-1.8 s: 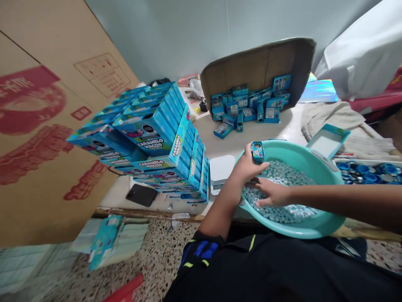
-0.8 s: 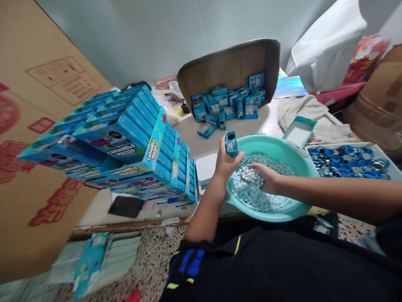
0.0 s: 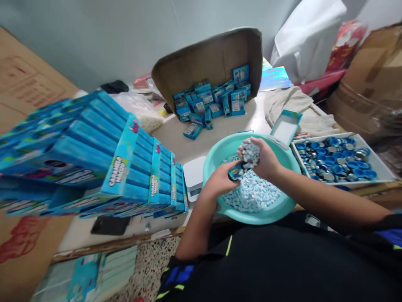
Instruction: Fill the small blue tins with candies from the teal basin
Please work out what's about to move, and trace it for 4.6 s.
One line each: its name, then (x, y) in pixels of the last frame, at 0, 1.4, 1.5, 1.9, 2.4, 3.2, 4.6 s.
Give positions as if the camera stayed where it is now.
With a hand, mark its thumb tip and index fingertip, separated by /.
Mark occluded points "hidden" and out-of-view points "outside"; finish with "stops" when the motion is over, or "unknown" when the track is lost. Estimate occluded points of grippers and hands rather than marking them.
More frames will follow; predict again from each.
small blue candy tin: (236, 171) (225, 159) (225, 159) (225, 154) (228, 156) (235, 168) (230, 164)
left hand: (238, 181)/(244, 161) (228, 168)/(228, 149) (227, 168)/(227, 148) (227, 166)/(227, 146) (227, 165)/(227, 146) (237, 177)/(247, 160) (236, 173)/(237, 157)
right hand: (248, 138)/(245, 143) (232, 169)/(230, 170) (229, 173)/(228, 173) (222, 185)/(219, 186) unknown

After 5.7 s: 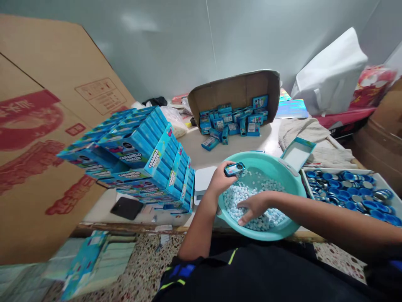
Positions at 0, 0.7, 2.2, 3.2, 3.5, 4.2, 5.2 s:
small blue candy tin: (234, 169) (240, 178) (230, 167) (232, 167) stops
left hand: (237, 178)/(236, 165) (239, 186)/(245, 173) (234, 174)/(226, 163) (237, 175)/(231, 161) (237, 171)/(226, 163) (238, 172)/(232, 161) (238, 175)/(233, 165)
right hand: (240, 228)/(236, 208) (243, 171)/(246, 172) (234, 221)/(234, 212) (235, 220)/(235, 211) (236, 225)/(243, 212) (243, 177)/(244, 164) (239, 176)/(240, 155)

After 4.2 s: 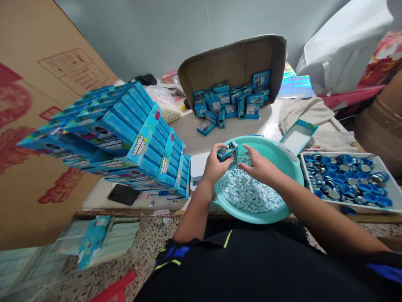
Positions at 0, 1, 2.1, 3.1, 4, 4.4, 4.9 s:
small blue candy tin: (227, 154) (229, 155) (223, 154) (197, 158) (197, 164) stops
left hand: (233, 159)/(227, 149) (233, 163)/(227, 152) (228, 157)/(225, 152) (200, 158)/(197, 153) unknown
right hand: (238, 165)/(240, 151) (234, 164)/(235, 142) (236, 175)/(234, 150) (247, 196)/(242, 189) (251, 189)/(252, 194) (253, 197)/(251, 195) (254, 195)/(250, 196)

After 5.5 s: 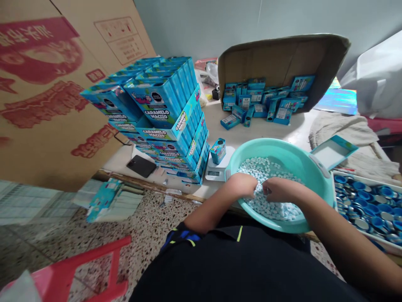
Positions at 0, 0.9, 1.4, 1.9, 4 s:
small blue candy tin: (218, 151) (218, 151) (218, 151) (218, 151) (121, 131)
right hand: (272, 199)/(266, 197) (259, 152)/(254, 155) (225, 138)/(218, 137) (244, 144)/(234, 141) (127, 154)/(129, 153)

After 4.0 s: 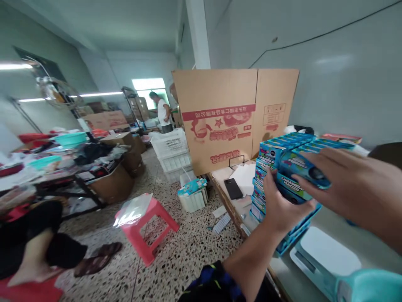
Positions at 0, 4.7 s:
left hand: (320, 206)/(272, 169) (283, 154)/(289, 138)
right hand: (298, 184)/(291, 182) outside

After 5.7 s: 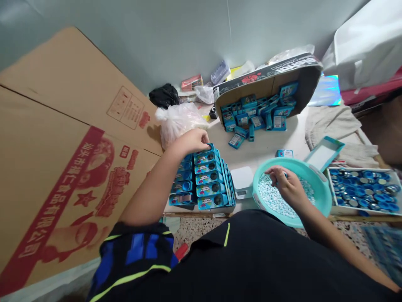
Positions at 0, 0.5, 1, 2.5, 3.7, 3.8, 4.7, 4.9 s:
bunch of round blue metal lids: (283, 176) (295, 180) (279, 185) hidden (260, 204) (264, 201) (271, 198) (272, 198)
left hand: (207, 148)/(209, 143) (209, 149)/(208, 147) (214, 147)/(220, 142) (214, 154)/(215, 144) (243, 195)/(251, 191) (226, 179)/(232, 176) (213, 165)/(214, 156) (218, 164)/(220, 163)
right hand: (275, 166)/(267, 174) (285, 170)/(279, 179) (268, 178)/(274, 191) (267, 196)/(261, 202) (252, 184)/(243, 194) (256, 180)/(244, 187) (262, 182)/(256, 184) (264, 181)/(256, 186)

